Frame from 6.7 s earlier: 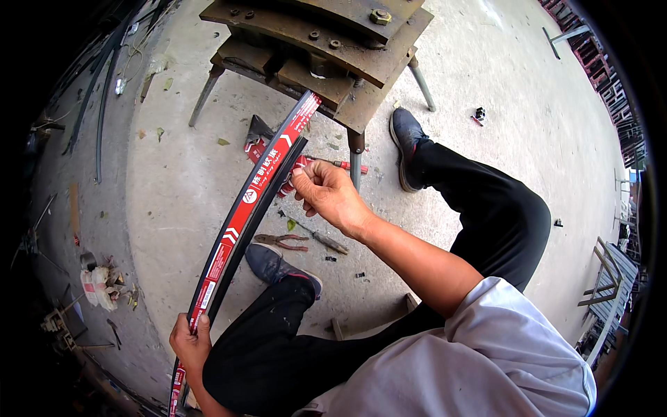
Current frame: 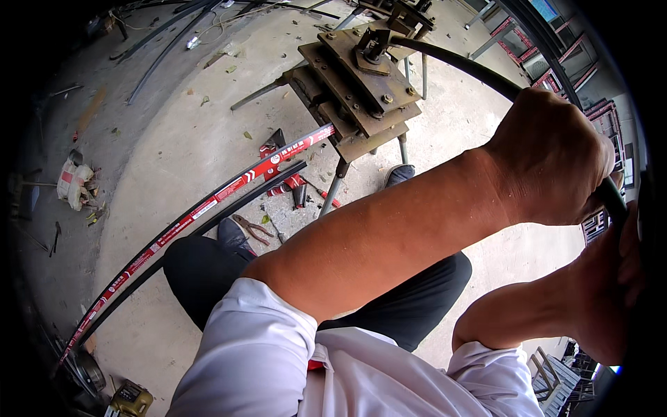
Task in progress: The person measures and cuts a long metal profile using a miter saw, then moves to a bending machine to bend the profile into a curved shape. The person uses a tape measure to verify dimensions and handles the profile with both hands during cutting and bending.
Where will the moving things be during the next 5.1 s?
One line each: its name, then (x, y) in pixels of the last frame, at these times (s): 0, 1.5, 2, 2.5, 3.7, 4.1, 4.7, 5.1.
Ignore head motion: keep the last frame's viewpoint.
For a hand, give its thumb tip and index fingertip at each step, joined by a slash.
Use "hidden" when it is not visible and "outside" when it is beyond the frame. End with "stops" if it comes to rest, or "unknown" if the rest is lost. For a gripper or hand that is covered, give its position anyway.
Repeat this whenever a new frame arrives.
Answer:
long black metal profile with red printed film: (188, 219) (188, 219) (172, 233) (180, 235) (53, 254) (26, 233) hidden (136, 172)
long black press lever handle: (500, 83) (504, 123) (477, 47) outside (425, 11) stops
left hand: (589, 185)/(579, 176) (235, 150)/(232, 136) (109, 289)/(116, 296) (112, 276)/(119, 274) unknown

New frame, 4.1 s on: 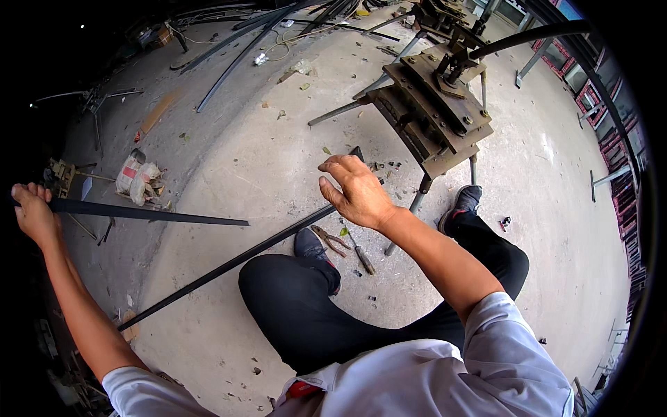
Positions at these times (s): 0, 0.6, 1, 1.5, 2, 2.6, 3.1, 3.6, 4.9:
long black metal profile with red printed film: (89, 208) (112, 85) (242, 167) (263, 185) (282, 205) (289, 214) (289, 219) (295, 225) (294, 205)
left hand: (27, 181)/(37, 184) (108, 216)/(104, 224) (160, 289)/(154, 292) (181, 271)/(175, 267) (191, 272)/(191, 266) (210, 277)/(208, 271) (212, 287)/(211, 280) (224, 293)/(220, 291) (216, 261)/(210, 264)
right hand: (329, 182)/(329, 167) (296, 61)/(296, 69) (354, 53)/(329, 67) (300, 140)/(292, 156) (361, 142)/(350, 156) (360, 154)/(349, 168) (363, 154)/(353, 169) (365, 157)/(356, 171) (391, 138)/(385, 146)

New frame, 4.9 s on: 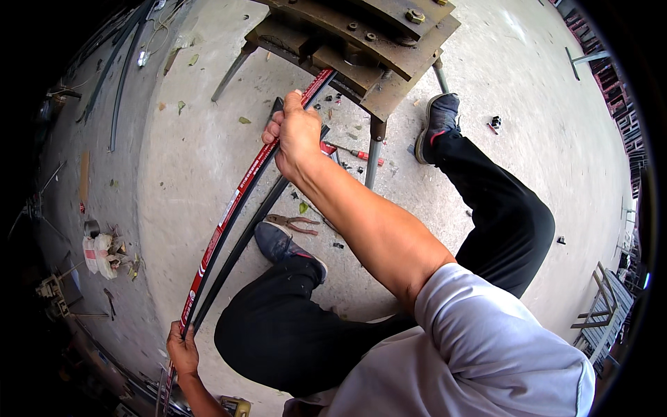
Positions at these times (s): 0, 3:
long black metal profile with red printed film: (217, 240) (190, 261)
left hand: (189, 323)/(186, 328) (188, 289)/(166, 271)

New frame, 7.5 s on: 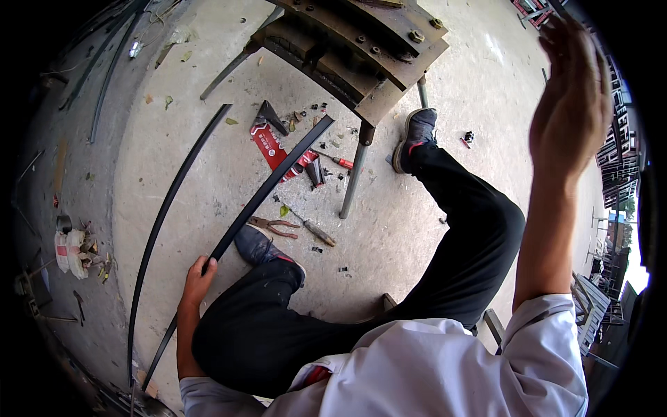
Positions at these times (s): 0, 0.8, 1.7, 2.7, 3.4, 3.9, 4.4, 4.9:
long black metal profile with red printed film: (224, 244) (234, 216) (222, 213) (215, 206) (215, 212) (220, 217) (227, 216) (228, 217)
left hand: (215, 260)/(212, 265) (199, 262)/(200, 280) (178, 263)/(174, 283) (164, 263)/(160, 286) (165, 268)/(159, 294) (176, 275)/(169, 299) (183, 280)/(175, 301) (183, 281)/(174, 305)

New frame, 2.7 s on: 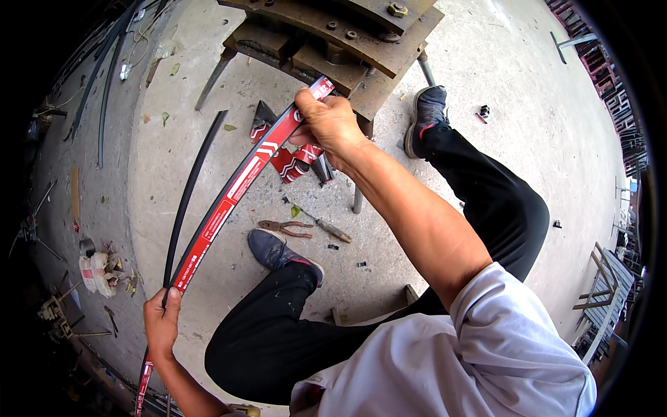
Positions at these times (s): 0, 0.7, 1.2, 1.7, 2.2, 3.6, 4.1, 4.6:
long black metal profile with red printed film: (206, 236) (207, 242) (213, 246) (220, 243) (221, 244) (222, 234) (230, 232) (232, 229)
left hand: (175, 288)/(175, 309) (176, 294)/(175, 316) (186, 299)/(185, 319) (194, 302)/(191, 321) (194, 304)/(190, 324) (192, 293)/(187, 311) (209, 274)/(205, 293) (226, 245)/(222, 261)
right hand: (299, 89)/(294, 115) (297, 89)/(294, 114) (300, 88)/(295, 113) (287, 97)/(286, 128) (290, 97)/(286, 127) (292, 95)/(291, 125) (307, 123)/(304, 150) (385, 72)/(378, 93)

